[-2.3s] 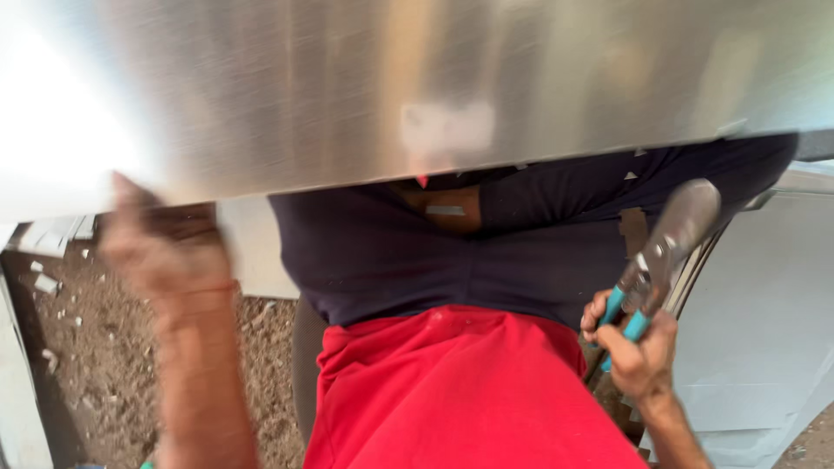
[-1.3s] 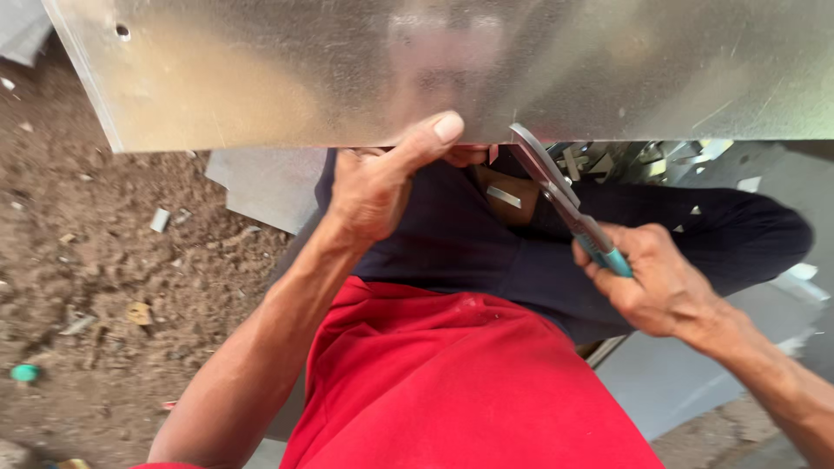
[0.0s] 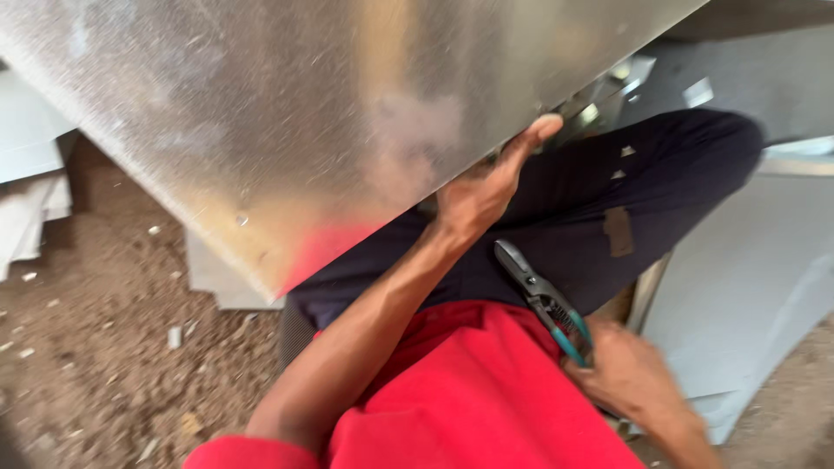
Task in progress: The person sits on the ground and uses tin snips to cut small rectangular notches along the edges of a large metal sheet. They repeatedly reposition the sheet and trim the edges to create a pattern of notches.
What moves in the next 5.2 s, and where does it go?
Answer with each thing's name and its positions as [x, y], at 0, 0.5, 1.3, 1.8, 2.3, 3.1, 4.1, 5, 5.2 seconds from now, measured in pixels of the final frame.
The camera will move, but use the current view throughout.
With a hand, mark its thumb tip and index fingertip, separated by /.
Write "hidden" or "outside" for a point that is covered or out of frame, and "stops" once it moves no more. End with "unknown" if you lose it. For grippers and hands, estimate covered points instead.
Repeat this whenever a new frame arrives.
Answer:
tin snips with teal handles: [541, 297] [579, 315] [579, 315] [579, 315] [579, 315] [579, 315] [579, 315] [629, 317] [619, 299]
large shiny metal sheet: [326, 111] [333, 115] [328, 98] [323, 108] [341, 111] [460, 49] [454, 27] [555, 85] [585, 99]
small brown notched metal marking gauge: [619, 232] [619, 232] [619, 232] [619, 232] [608, 135] [615, 161] hidden [579, 228] [579, 228]
left hand: [482, 151]/[534, 128] [524, 153]/[526, 114] [167, 203]/[89, 168] [183, 210]/[191, 189] [289, 240]/[284, 233] [549, 178]/[538, 199] [552, 173]/[538, 207] [673, 212]/[660, 210] [678, 212]/[671, 212]
right hand: [566, 346]/[577, 333] [452, 166]/[458, 145] [413, 201]/[405, 175] [419, 192]/[404, 168] [625, 152]/[637, 149] [686, 177]/[684, 169] [665, 206]/[651, 196] [610, 387]/[595, 350] [602, 379]/[574, 348]

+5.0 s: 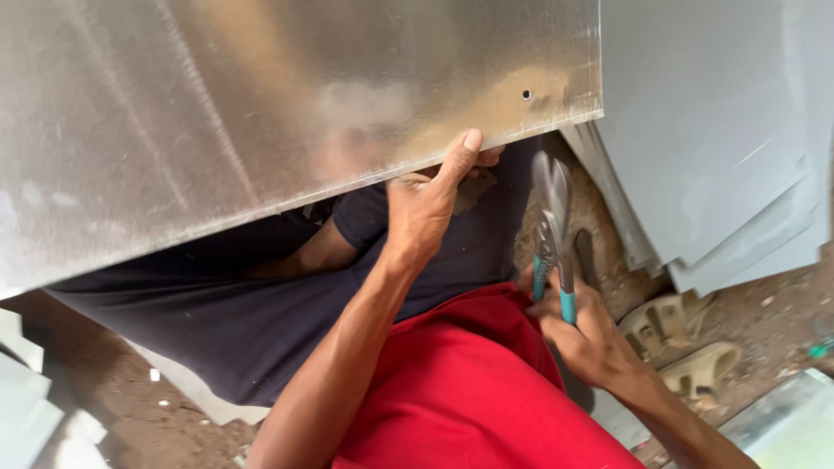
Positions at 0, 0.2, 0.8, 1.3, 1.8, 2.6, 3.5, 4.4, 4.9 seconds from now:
tin snips with teal handles: [553, 241] [527, 231] [520, 212] [479, 273] [283, 288] [262, 298] [396, 288] [152, 287] [276, 256]
large shiny metal sheet: [274, 111] [302, 108] [305, 122] [166, 189] [59, 222] [99, 217] [58, 207] outside [51, 220]
left hand: [474, 145]/[479, 141] [474, 144]/[484, 139] [471, 151]/[477, 144] [106, 251]/[129, 249] [144, 327]/[160, 313] [194, 334]/[200, 329] [171, 319]/[157, 307] outside [115, 287]/[132, 282]
right hand: [559, 324]/[536, 291] [533, 326]/[506, 304] [523, 291]/[510, 291] [518, 318]/[497, 300] [362, 335]/[333, 296] [345, 337]/[335, 315] [424, 299]/[412, 300] [262, 272]/[255, 258] [377, 288]/[355, 285]

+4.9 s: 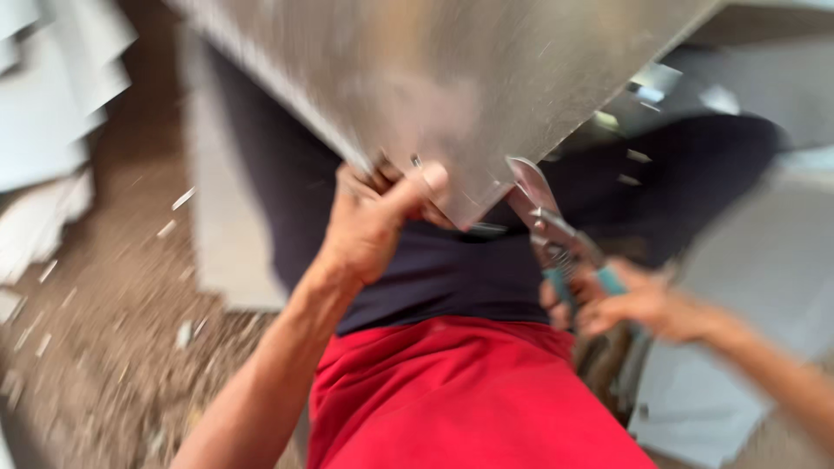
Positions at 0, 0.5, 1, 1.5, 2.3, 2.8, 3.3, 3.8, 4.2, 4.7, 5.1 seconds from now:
tin snips with teal handles: [558, 237] [659, 305] [659, 283] [606, 265] [552, 301] [542, 325] [556, 306] stops
large shiny metal sheet: [443, 85] [826, 149] [770, 125] [564, 130] [489, 176] [560, 60] outside outside outside outside outside
left hand: [436, 171]/[432, 172] [711, 239]/[710, 231] [683, 233]/[676, 220] [543, 222]/[534, 224] [556, 200]/[553, 195] [336, 85]/[361, 91] [582, 25]/outside outside [548, 173]/[529, 194] [523, 57]/[533, 80] outside
right hand: [588, 315]/[543, 295] [599, 378]/[590, 311] [597, 338]/[583, 307] [636, 344]/[619, 330] [574, 361]/[573, 359] [579, 347]/[574, 334] [519, 245]/[487, 231] [675, 271]/[669, 263] [785, 284]/[766, 285] outside [833, 59]/outside

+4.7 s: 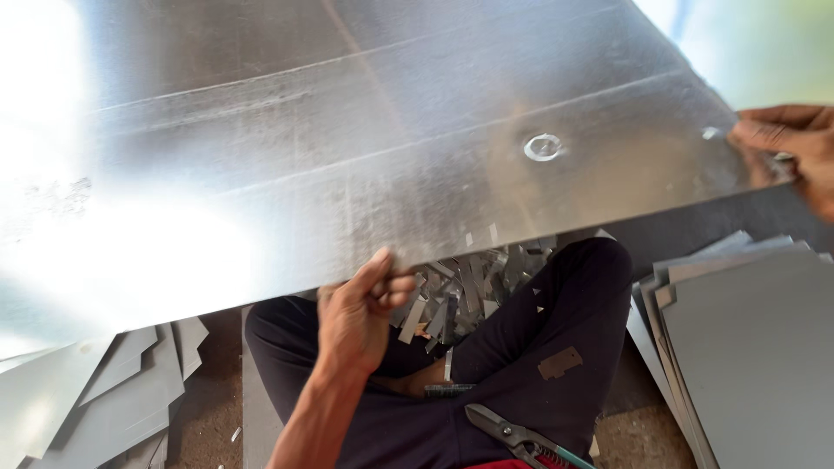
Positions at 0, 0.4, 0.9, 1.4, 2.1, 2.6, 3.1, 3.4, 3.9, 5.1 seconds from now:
large shiny metal sheet: [378, 150] [390, 138] [435, 97] [520, 76] [477, 11] [477, 11] [477, 11] [477, 11] hidden hidden
large shiny metal sheet: [749, 52] [749, 52] [749, 52] [749, 52] outside hidden outside outside [486, 137] [445, 289]
small brown notched metal marking gauge: [560, 363] [560, 363] [560, 363] [560, 363] [560, 363] [560, 363] [560, 363] [560, 363] hidden [673, 366]
left hand: [378, 257]/[393, 267] [264, 227]/[235, 199] [238, 184]/[209, 149] [536, 146]/[530, 97] [503, 131]/[502, 82] outside/[727, 71] [833, 106]/[821, 113] [792, 162]/[762, 193] [435, 318]/[426, 302] [513, 337]/[577, 311]
right hand: [755, 129]/[749, 124] [618, 167]/[627, 134] [605, 109]/[626, 56] [756, 155]/[733, 156] unknown

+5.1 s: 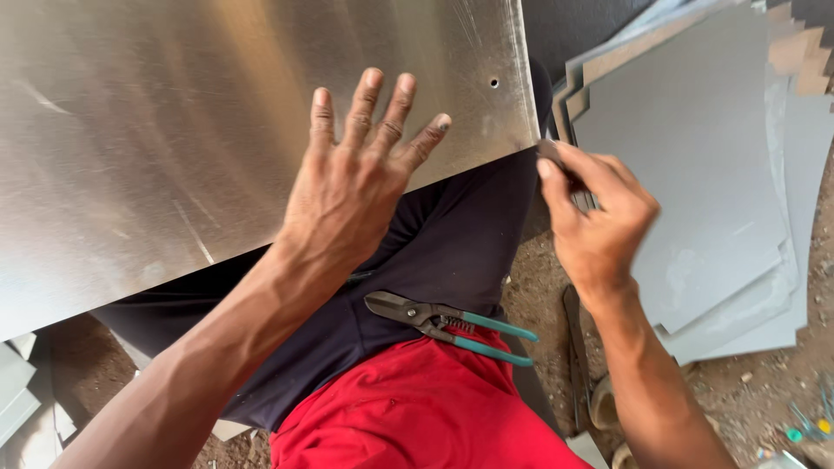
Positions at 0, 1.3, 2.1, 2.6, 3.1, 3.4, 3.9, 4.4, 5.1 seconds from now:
tin snips with teal handles: [440, 320] [440, 320] [443, 305] [378, 272] [299, 282] [385, 229] [430, 226] [426, 214] [390, 197]
large shiny metal sheet: [248, 130] [301, 130] [241, 186] [148, 259] [127, 299] [191, 245] [230, 169] [241, 162] [219, 172]
small brown notched metal marking gauge: [553, 155] [464, 195] [520, 162] stops
left hand: [380, 174]/[441, 120] [423, 187]/[474, 126] [367, 201]/[389, 205] [234, 318]/[221, 297] [238, 337]/[260, 320] [260, 292]/[274, 273] [377, 173]/[388, 160] [384, 175]/[387, 161] [381, 203]/[387, 193]
right hand: [556, 172]/[565, 155] [474, 195]/[484, 170] [503, 331]/[504, 304] [487, 301]/[456, 275] [423, 277]/[408, 261] [508, 240]/[493, 236] [452, 321]/[424, 280] [437, 299]/[420, 282] [403, 267]/[416, 267]

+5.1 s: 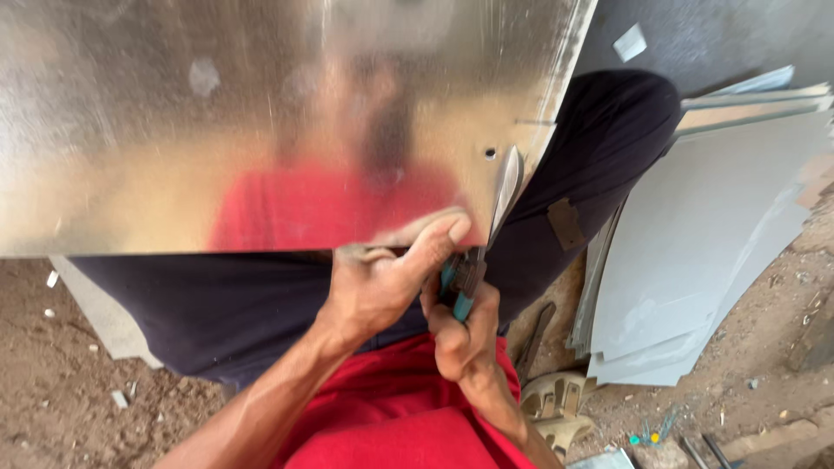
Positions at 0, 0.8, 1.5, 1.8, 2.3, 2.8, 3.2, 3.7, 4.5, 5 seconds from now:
tin snips with teal handles: [482, 248] [534, 284] [535, 255] [518, 251] [528, 248] [514, 314] [405, 282] [419, 272] [516, 287] [491, 261]
large shiny metal sheet: [274, 124] [212, 115] [308, 79] [349, 103] [360, 104] [211, 171] [199, 193] [198, 197] [213, 183] [290, 150]
left hand: [452, 234]/[452, 216] [583, 187]/[564, 148] [536, 180]/[524, 160] [573, 188]/[555, 168] [583, 188]/[568, 166] [307, 268]/[316, 257] [276, 310]/[255, 286] [267, 316]/[252, 278] [310, 293]/[309, 263] [471, 215]/[483, 199]
right hand: [446, 308]/[448, 302] [510, 344]/[498, 334] [492, 336]/[470, 282] [477, 331]/[463, 315] [486, 321]/[471, 314] [533, 368]/[503, 323] [483, 335]/[437, 289] [488, 310]/[489, 298] [527, 345]/[513, 337] [477, 352]/[460, 326]

